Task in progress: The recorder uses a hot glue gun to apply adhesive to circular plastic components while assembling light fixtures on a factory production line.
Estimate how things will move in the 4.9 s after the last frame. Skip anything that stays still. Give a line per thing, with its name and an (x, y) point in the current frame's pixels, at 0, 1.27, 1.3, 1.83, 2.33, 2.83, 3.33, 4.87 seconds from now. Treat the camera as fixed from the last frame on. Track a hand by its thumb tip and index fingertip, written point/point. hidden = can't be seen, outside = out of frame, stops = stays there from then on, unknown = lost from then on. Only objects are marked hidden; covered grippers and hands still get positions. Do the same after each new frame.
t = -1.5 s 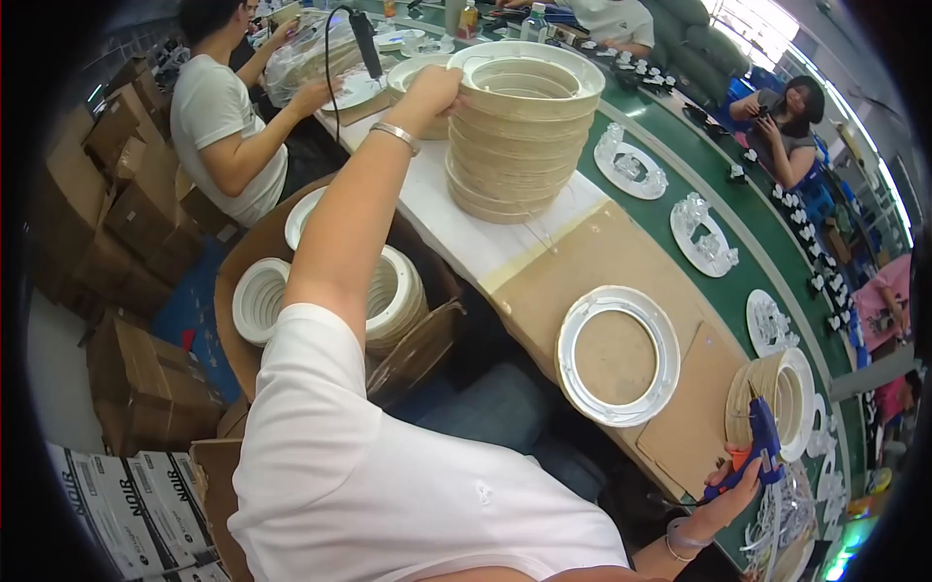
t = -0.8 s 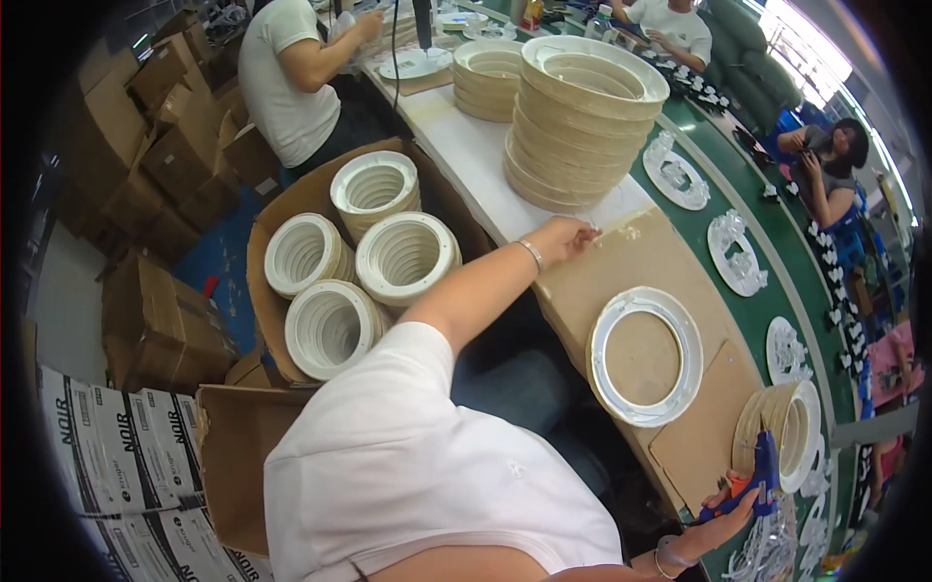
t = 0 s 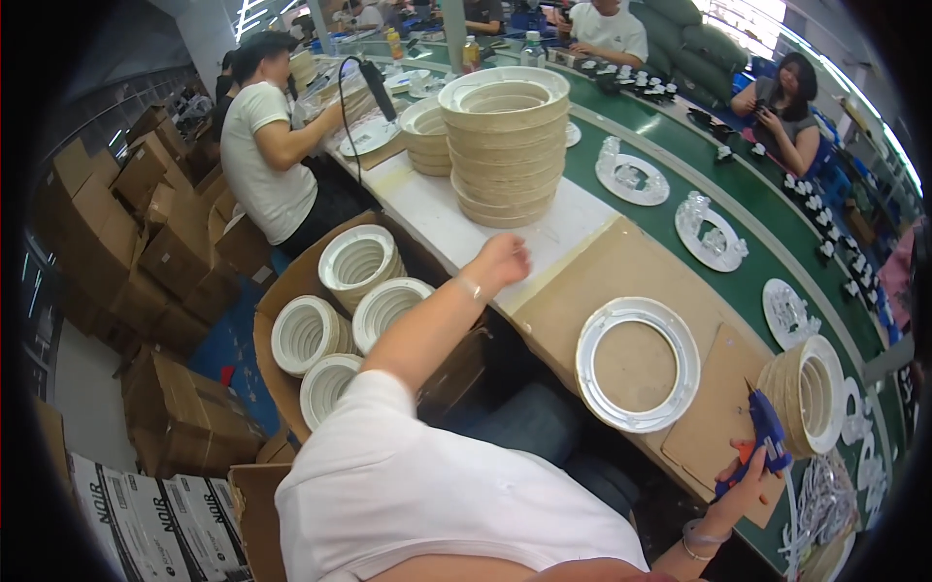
blue hot glue gun: (766, 428) (740, 407) (739, 408) (750, 416) (712, 381) (668, 344) (653, 339) (652, 345)
left hand: (522, 233)/(525, 231) (576, 269)/(589, 247) (583, 275)/(595, 252) (605, 298)/(612, 275) (558, 301)/(560, 275) (600, 362)/(601, 333) (597, 362)/(596, 333) unknown
right hand: (766, 448)/(749, 443) (739, 426)/(731, 417) (740, 424)/(732, 416) (741, 435)/(742, 427) (716, 401)/(707, 393) (665, 364)/(662, 362) (655, 353)/(650, 354) (653, 357)/(649, 366)

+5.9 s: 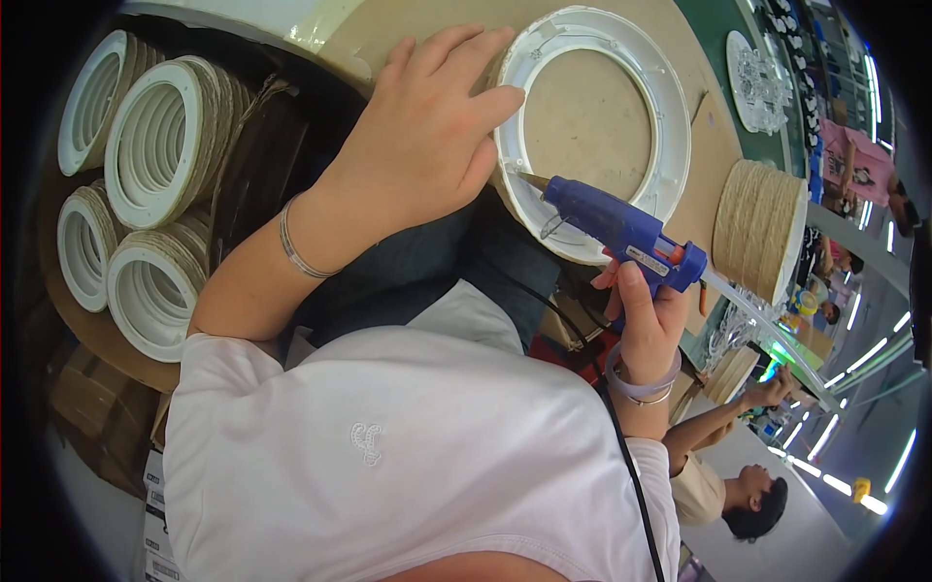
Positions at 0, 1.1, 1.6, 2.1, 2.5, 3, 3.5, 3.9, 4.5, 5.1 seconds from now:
blue hot glue gun: (619, 228) (627, 223) (624, 229) (669, 295) (635, 303) (635, 299) (636, 308) (674, 307) (700, 255) (702, 250)
left hand: (472, 122)/(511, 93) (482, 112)/(527, 93) (481, 114)/(527, 93) (529, 244)/(545, 230) (532, 246)/(553, 232) (533, 242)/(554, 231) unknown
right hand: (629, 266)/(620, 247) (631, 263)/(638, 238) (625, 268)/(641, 244) (667, 328)/(667, 301) (624, 332)/(627, 316) (623, 331)/(632, 315) (624, 338)/(636, 319) (668, 336)/(675, 315) (698, 276)/(685, 269) (703, 272)/(693, 270)

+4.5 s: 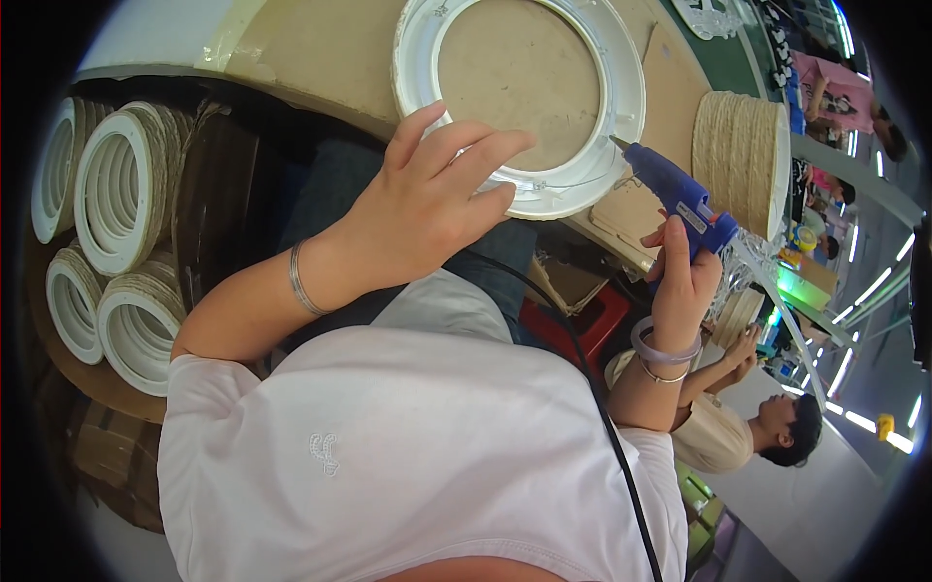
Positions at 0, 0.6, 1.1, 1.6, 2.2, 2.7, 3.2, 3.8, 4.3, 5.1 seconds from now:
blue hot glue gun: (677, 195) (679, 190) (682, 191) (681, 193) (702, 103) (647, 16) (642, 10) (642, 17) (662, 33) (686, 97)
right hand: (679, 218)/(664, 213) (684, 213)/(672, 212) (682, 213)/(673, 216) (681, 215)/(670, 220) (707, 123)/(687, 124) (656, 32)/(636, 51) (646, 26)/(636, 54) (648, 31)/(638, 64) (670, 57)/(655, 65) (686, 113)/(669, 126)

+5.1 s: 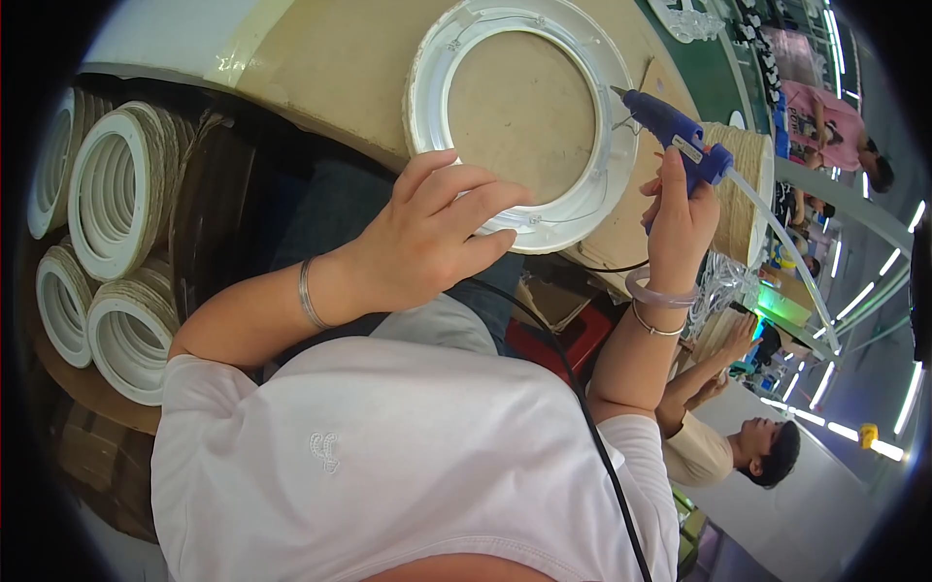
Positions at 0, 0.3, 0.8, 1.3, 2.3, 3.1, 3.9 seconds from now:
blue hot glue gun: (676, 134) (677, 134) (672, 135) (668, 135) (700, 258) (708, 270) (754, 328)
right hand: (674, 150)/(657, 160) (675, 152)/(660, 162) (672, 153)/(657, 163) (668, 153)/(653, 165) (694, 278)/(683, 260) (697, 285)/(691, 271) (737, 309)/(741, 305)

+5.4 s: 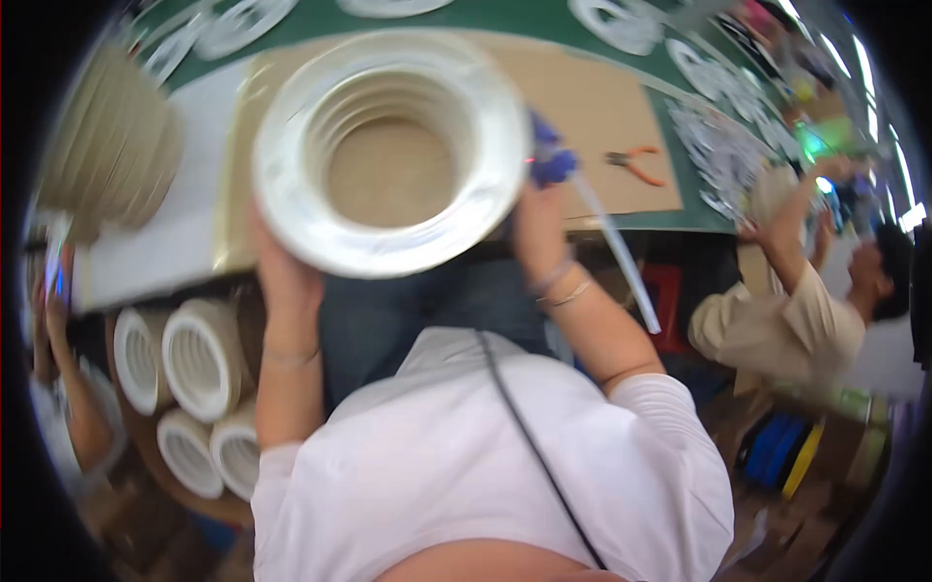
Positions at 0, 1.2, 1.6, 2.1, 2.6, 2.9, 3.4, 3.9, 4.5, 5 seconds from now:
blue hot glue gun: (548, 153) (405, 115) (406, 119) (407, 119) (415, 114) (429, 99) (526, 172) (537, 177) stops
short stack of twine-wrapped white rings: (390, 157) (323, 179) (315, 182) (316, 183) (316, 181) (310, 190) (320, 195) (337, 195) hidden hidden
left hand: (256, 199)/(279, 169) (384, 285)/(338, 231) (383, 278)/(332, 233) (384, 277)/(335, 236) (384, 276)/(333, 236) (372, 283)/(337, 253) (370, 282)/(313, 243) (369, 278)/(329, 256) unknown
right hand: (512, 168)/(505, 162) (415, 126)/(424, 137) (413, 131)/(422, 130) (413, 141)/(428, 136) (420, 137)/(440, 138) (432, 125)/(451, 122) (557, 173)/(541, 179) (564, 180)/(557, 166) (555, 184)/(556, 145) (561, 181)/(564, 153)

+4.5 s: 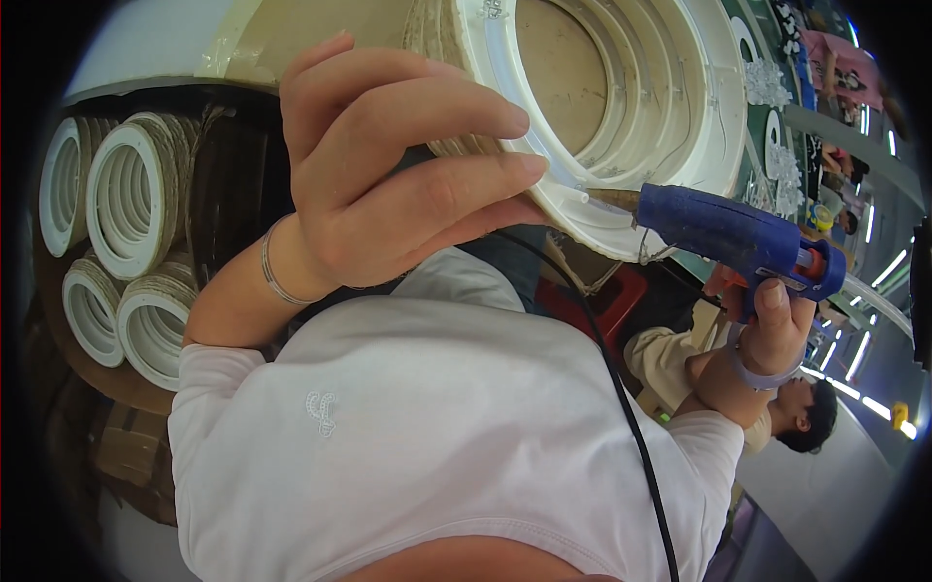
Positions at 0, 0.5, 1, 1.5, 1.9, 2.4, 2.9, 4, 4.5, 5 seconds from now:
blue hot glue gun: (735, 239) (733, 231) (803, 260) (751, 287) (751, 280) (752, 286) (754, 285) (818, 198) (806, 214) (781, 170)
short stack of twine-wrapped white rings: hidden hidden (579, 87) (575, 88) (571, 90) (571, 93) hidden (583, 57) stops
right hand: (772, 288)/(753, 219) (769, 282)/(752, 230) (806, 326)/(790, 258) (749, 322)/(756, 281) (750, 315)/(752, 278) (751, 320)/(752, 287) (754, 318)/(757, 287) (820, 229)/(788, 207) (811, 247)/(782, 224) (790, 194)/(764, 175)

